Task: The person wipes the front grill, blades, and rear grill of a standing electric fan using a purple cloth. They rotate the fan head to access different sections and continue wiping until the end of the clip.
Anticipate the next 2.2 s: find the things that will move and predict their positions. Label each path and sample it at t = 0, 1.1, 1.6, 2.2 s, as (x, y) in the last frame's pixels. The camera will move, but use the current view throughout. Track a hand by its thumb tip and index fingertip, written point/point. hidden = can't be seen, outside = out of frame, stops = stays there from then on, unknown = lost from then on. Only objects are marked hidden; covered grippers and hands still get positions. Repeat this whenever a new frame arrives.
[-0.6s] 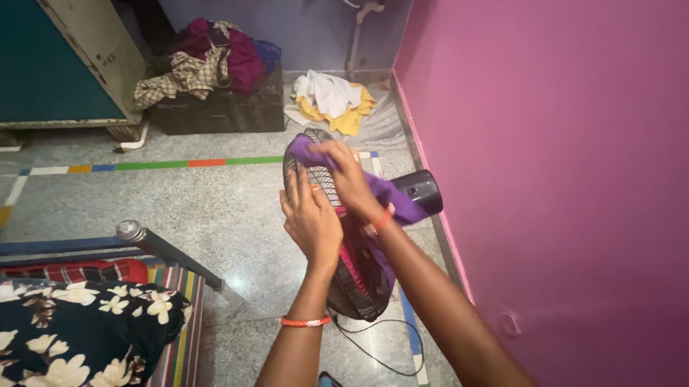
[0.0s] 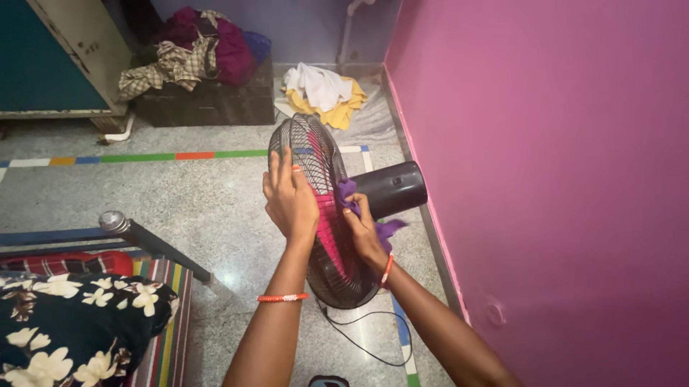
purple cloth: (364, 213) (370, 274) (361, 297) (374, 268)
right hand: (344, 208)/(344, 193) (346, 254)/(346, 251) (321, 282)/(328, 258) (337, 200)/(340, 184)

